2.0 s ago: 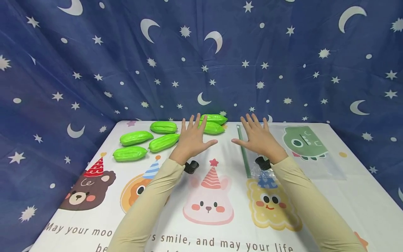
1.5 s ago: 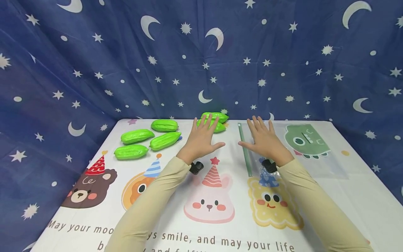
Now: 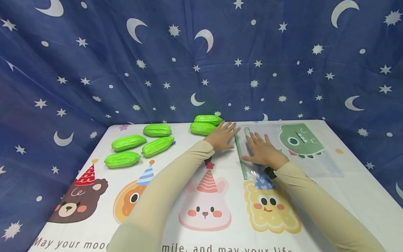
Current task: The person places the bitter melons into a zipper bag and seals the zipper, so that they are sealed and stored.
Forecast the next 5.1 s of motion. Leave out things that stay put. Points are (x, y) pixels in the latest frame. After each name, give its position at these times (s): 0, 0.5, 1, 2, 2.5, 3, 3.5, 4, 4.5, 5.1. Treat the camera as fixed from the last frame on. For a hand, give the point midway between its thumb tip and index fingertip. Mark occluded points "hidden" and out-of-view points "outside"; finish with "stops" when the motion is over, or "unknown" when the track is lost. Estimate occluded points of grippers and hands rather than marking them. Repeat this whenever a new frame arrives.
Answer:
clear zipper bag with green dinosaur print: (287, 148) (287, 148) (287, 148) (288, 148) (284, 148) (281, 150) (278, 154) (275, 159) stops
left hand: (237, 137) (239, 141) (241, 142) (246, 138) (250, 140) (249, 141) (233, 137) (225, 154) stops

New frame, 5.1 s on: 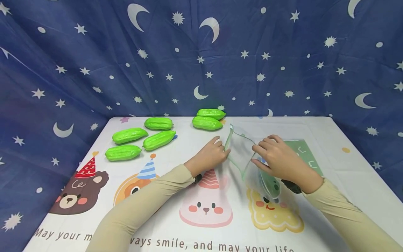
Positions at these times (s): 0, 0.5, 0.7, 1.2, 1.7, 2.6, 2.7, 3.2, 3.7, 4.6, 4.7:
left hand: (227, 154) (229, 160) (232, 161) (230, 155) (229, 148) (226, 148) (224, 147) (196, 140) (171, 134) (155, 139) (154, 140)
right hand: (253, 156) (254, 155) (254, 153) (254, 158) (254, 165) (256, 159) stops

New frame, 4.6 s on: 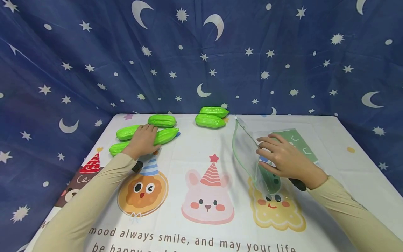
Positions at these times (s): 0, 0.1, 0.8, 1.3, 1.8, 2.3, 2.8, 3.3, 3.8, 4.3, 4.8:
green bitter melon: (162, 137) (162, 137) (163, 137) (164, 137) (169, 130) (189, 132) (206, 135) (217, 140) (225, 143) (231, 149) (234, 152)
left hand: (158, 137) (157, 137) (157, 139) (157, 138) (163, 132) (181, 133) (197, 135) (208, 138) (215, 140) (221, 145) (229, 147)

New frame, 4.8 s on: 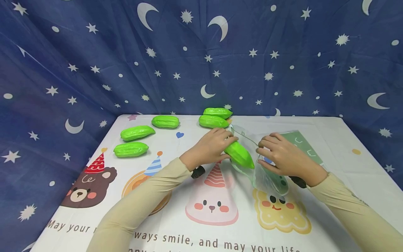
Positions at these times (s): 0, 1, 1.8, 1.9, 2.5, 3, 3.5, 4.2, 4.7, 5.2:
green bitter melon: (239, 153) (243, 157) stops
left hand: (233, 148) (234, 149) (210, 143) (206, 142) (182, 139) (159, 135) (143, 137) (128, 146) (124, 148) (123, 149)

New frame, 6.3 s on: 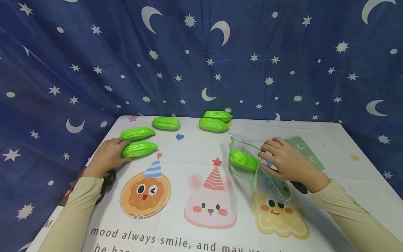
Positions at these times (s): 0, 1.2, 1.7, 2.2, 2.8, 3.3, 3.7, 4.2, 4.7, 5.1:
green bitter melon: (139, 149) (144, 149) (147, 149) (153, 146) (168, 147) (182, 149) (193, 151) (202, 150) (206, 149) (210, 149)
left hand: (129, 151) (135, 151) (136, 150) (143, 148) (158, 147) (172, 150) (183, 151) (193, 148) (198, 147) (201, 147)

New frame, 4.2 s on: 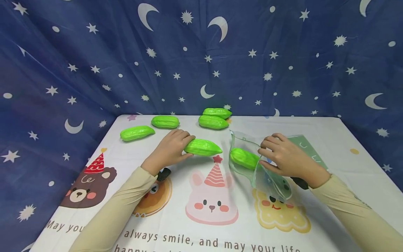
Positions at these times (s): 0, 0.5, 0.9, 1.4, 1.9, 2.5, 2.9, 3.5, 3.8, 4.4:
green bitter melon: (246, 159) (246, 159) (246, 159) (249, 159) (255, 164) (263, 169) (264, 171) (264, 171) (265, 172) (268, 175)
green bitter melon: (202, 147) (206, 146) (210, 147) (214, 147) (224, 150) (235, 156) (240, 157) (244, 157) (245, 157) (252, 156)
left hand: (193, 146) (198, 145) (201, 145) (206, 146) (213, 149) (227, 154) (232, 154) stops

